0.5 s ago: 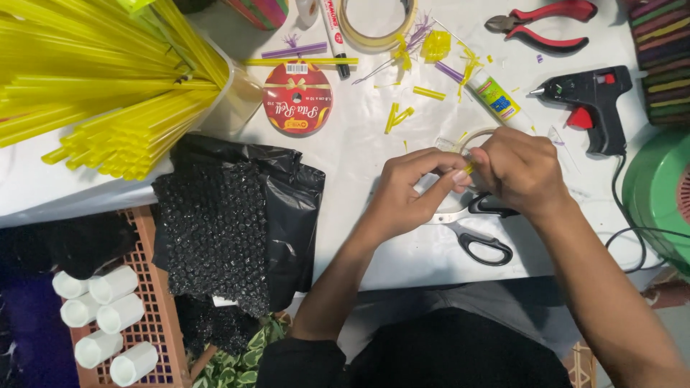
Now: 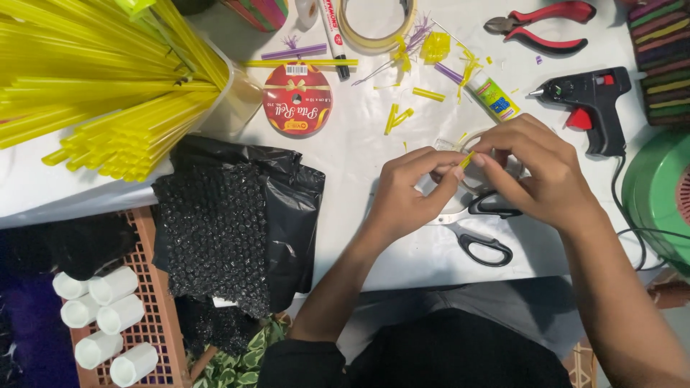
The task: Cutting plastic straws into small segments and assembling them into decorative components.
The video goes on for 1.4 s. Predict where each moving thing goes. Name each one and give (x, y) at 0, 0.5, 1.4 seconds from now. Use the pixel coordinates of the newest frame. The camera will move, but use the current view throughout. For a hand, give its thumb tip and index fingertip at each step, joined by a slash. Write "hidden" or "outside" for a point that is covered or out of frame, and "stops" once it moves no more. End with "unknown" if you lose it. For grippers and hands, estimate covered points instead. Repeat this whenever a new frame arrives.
left hand: (459, 171)/(468, 158) (450, 154)/(458, 146) (443, 151)/(451, 152)
right hand: (476, 155)/(477, 148) (462, 148)/(461, 141) (463, 148)/(465, 146)

